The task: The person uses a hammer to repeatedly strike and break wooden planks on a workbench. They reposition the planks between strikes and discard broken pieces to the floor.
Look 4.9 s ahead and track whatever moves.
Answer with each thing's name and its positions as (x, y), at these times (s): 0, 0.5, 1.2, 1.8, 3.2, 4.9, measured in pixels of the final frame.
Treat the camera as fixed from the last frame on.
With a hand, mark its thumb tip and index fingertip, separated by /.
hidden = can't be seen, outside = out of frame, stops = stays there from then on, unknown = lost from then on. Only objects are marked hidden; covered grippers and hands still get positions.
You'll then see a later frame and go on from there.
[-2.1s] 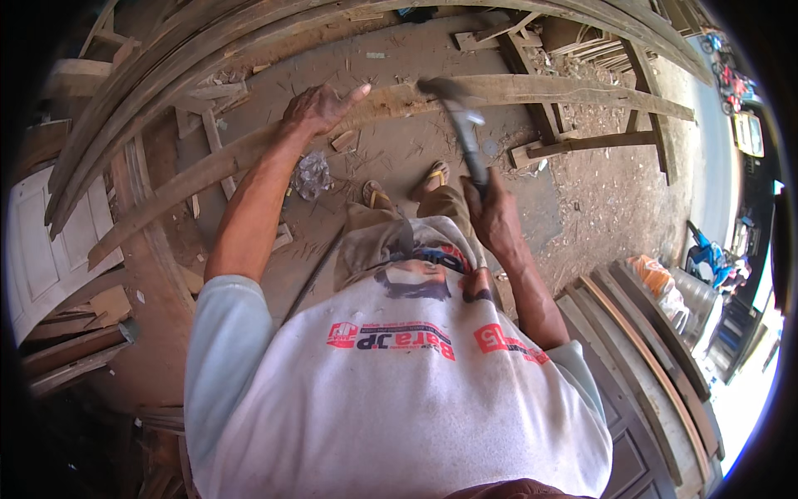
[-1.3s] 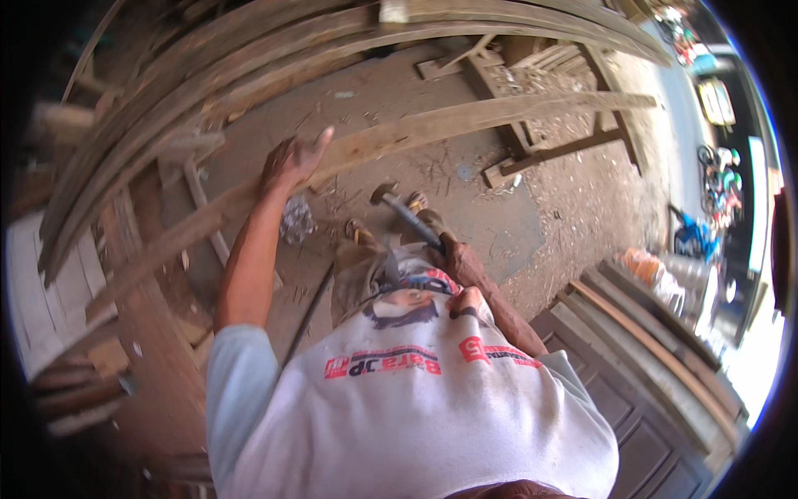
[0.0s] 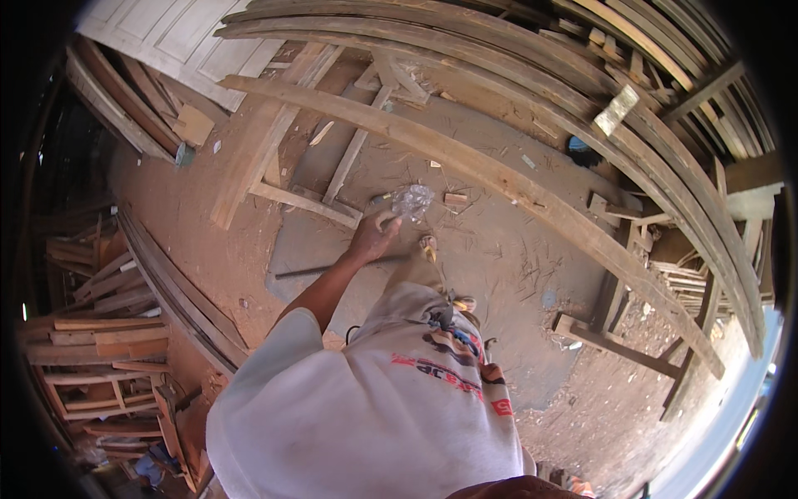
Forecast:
claw hammer with dark handle: (489, 346) (501, 304) hidden hidden (342, 202) (279, 198)
long wooden plank with splintered end: (499, 177) (462, 155) (453, 194) (468, 188) (460, 170) (460, 170)
left hand: (404, 220)/(398, 216) (390, 112)/(392, 126) (370, 154)/(383, 157) (376, 147)/(383, 159) (301, 317)/(307, 325) (209, 133)/(218, 135)
right hand: (486, 353)/(483, 357) (502, 329)/(501, 335) (493, 317)/(494, 325) (486, 316)/(489, 324) (345, 227)/(358, 230) (265, 215)/(273, 228)

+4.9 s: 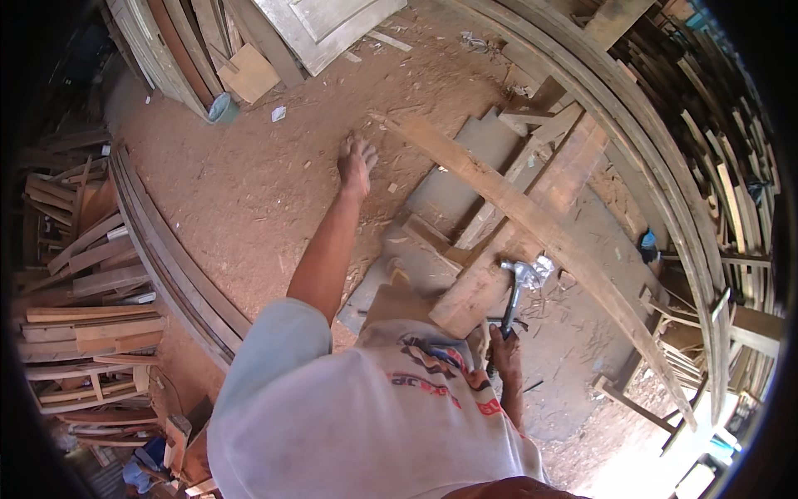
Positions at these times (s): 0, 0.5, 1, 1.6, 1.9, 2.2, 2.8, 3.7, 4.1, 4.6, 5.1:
claw hammer with dark handle: (511, 306) (506, 307) (487, 301) (536, 288) (541, 245) (449, 111) (373, 65) (541, 208) (546, 271) (545, 337) (536, 331)
long wooden plank with splintered end: (601, 284) (606, 292) (578, 253) (571, 249) (559, 235) (557, 239) (498, 190) (582, 219) (650, 332) stops
left hand: (360, 140)/(362, 142) (369, 107)/(366, 115) (383, 120)/(390, 121) (388, 115)/(398, 119) (390, 111)/(407, 119) (392, 112)/(408, 121) (393, 113)/(409, 122) (386, 114)/(381, 115) (476, 207)/(494, 194) (539, 250)/(556, 247) (438, 174)/(482, 136)
right hand: (493, 325)/(494, 337) (492, 327)/(493, 338) (469, 327)/(489, 315) (541, 291)/(550, 287) (573, 228)/(574, 233) (457, 81)/(470, 86) (355, 44)/(374, 57) (657, 253)/(634, 246) (641, 357)/(625, 335) (569, 365)/(555, 360) (556, 332)/(541, 334)

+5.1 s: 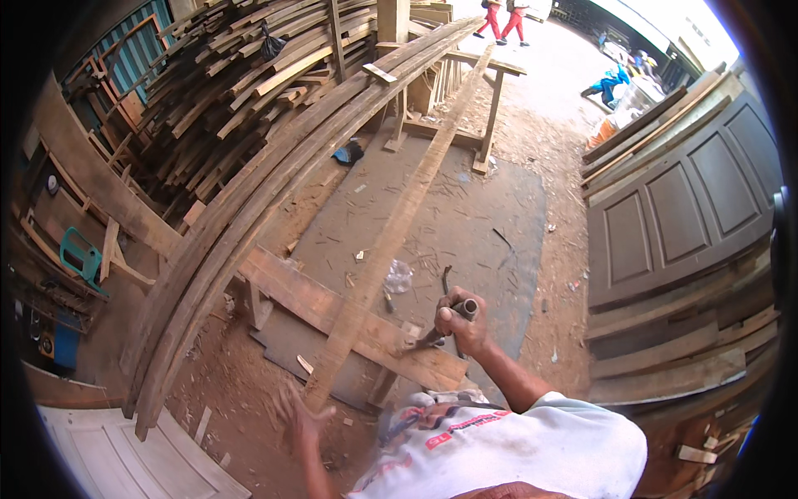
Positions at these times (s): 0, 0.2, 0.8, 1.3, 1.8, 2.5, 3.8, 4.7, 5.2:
claw hammer with dark handle: (443, 326) (423, 319) (412, 327) (396, 344) (383, 355) (322, 426) (279, 474) (263, 473) (249, 480)
long wooden plank with splintered end: (421, 178) (415, 187) (359, 256) (320, 301) (324, 305) (306, 337) (333, 282) stops
left hand: (332, 411)/(290, 379) (324, 433)/(291, 406) (311, 427)/(302, 414) (230, 413)/(227, 409) (293, 428)/(290, 429) (322, 435)/(343, 414) (260, 491)/(265, 484) (239, 487)/(250, 486) (228, 489)/(241, 490)
right hand: (439, 310)/(445, 316) (408, 313)/(420, 314) (403, 310)/(408, 306) (377, 309)/(387, 308) (349, 324)/(367, 322) (320, 373)/(315, 387) (289, 349)/(303, 341) stops

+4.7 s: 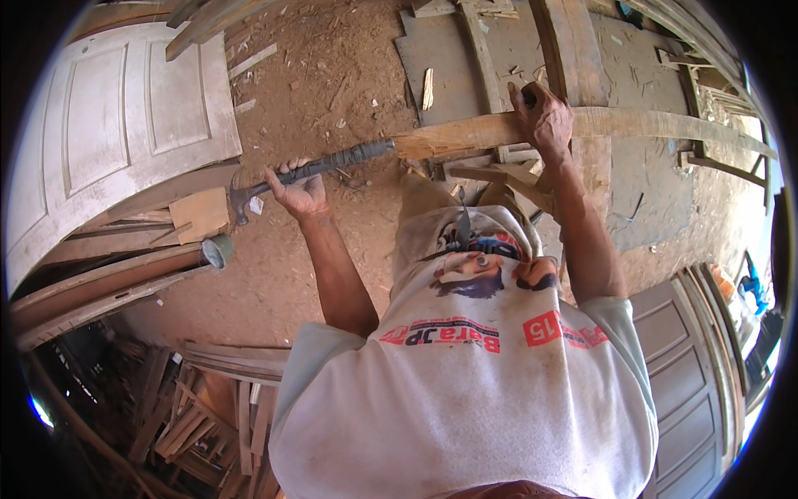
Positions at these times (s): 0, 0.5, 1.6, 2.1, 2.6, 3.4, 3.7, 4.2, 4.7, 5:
claw hammer with dark handle: (312, 168) (301, 179) (307, 196) (332, 199) (365, 188) (580, 197) (568, 245) (564, 240) (584, 229) (582, 219)
long wooden plank with splintered end: (642, 124) (643, 126) (644, 124) (639, 122) (643, 125) (644, 130) (656, 126) (689, 160) (693, 150) (690, 151)
left hand: (263, 169)/(280, 174) (258, 176)/(277, 186) (311, 167)/(326, 188) (364, 162)/(367, 183) (407, 146)/(398, 171) (374, 136)/(356, 123) (371, 130)/(360, 149) (437, 160)/(424, 175) (531, 129)/(515, 146) (528, 127)/(516, 145)
right hand: (512, 88)/(525, 98) (511, 87)/(525, 96) (513, 85)/(525, 95) (510, 86)/(522, 93) (508, 86)/(522, 91) (549, 226)/(551, 227) (545, 262)/(544, 264) (544, 256)/(542, 260) (559, 262)/(561, 263) (558, 247)/(570, 247)

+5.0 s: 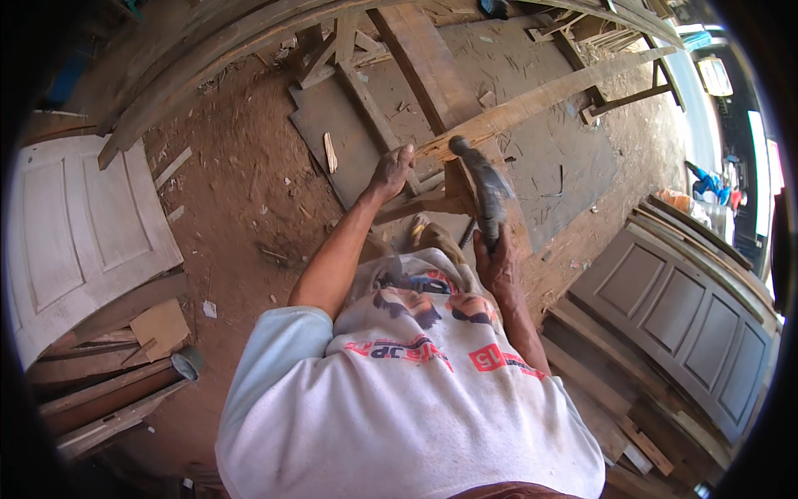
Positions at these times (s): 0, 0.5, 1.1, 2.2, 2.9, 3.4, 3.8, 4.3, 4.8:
claw hammer with dark handle: (487, 200) (505, 218) (456, 198) (453, 217) (472, 209) (455, 190) (457, 190) (491, 204) (502, 201)
long wooden plank with splintered end: (561, 89) (553, 90) (558, 85) (561, 93) (541, 106) (572, 99) (585, 100) (593, 98) (592, 100)
left hand: (410, 145)/(408, 166) (411, 145)/(409, 166) (411, 142)/(408, 164) (431, 156)/(414, 153) (387, 183)/(378, 174) (390, 182)/(383, 191) (386, 177)/(385, 196) (396, 187)/(385, 177) (414, 178)/(412, 175)
right hand: (476, 235)/(489, 230) (474, 228)/(480, 228) (460, 229)/(470, 226) (453, 253)/(461, 255) (466, 243)/(470, 241) (456, 225)/(463, 222) (460, 229)/(461, 235) (493, 238)/(491, 223) (521, 216)/(499, 211)

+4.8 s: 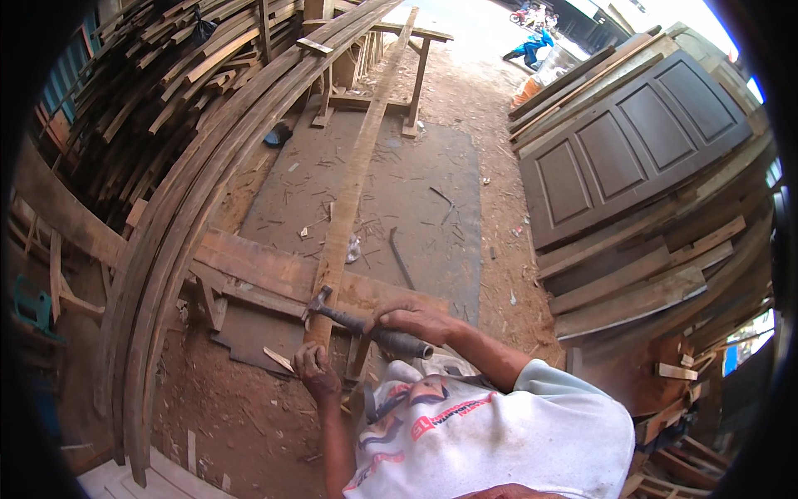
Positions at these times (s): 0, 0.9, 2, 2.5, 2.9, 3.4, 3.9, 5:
claw hammer with dark handle: (362, 326) (354, 302) (322, 298) (309, 304) (310, 290) (309, 281) (369, 236) (502, 261)
long wooden plank with splintered end: (360, 156) (334, 205) (339, 185) (335, 192) (340, 187) (344, 173) (342, 206) (396, 184)
left hand: (319, 350)/(317, 349) (332, 352)/(300, 349) (337, 352)/(323, 348) (331, 352)/(320, 352) (333, 351)/(321, 351) (329, 349)/(318, 350) (325, 356)/(313, 356) (393, 332)/(362, 319)
right hand: (382, 321)/(370, 331) (432, 257)/(374, 274) (316, 247)/(329, 260) (286, 251)/(304, 259) (281, 235)/(299, 245) (276, 215)/(292, 230) (388, 160)/(394, 173) (530, 202)/(529, 215)

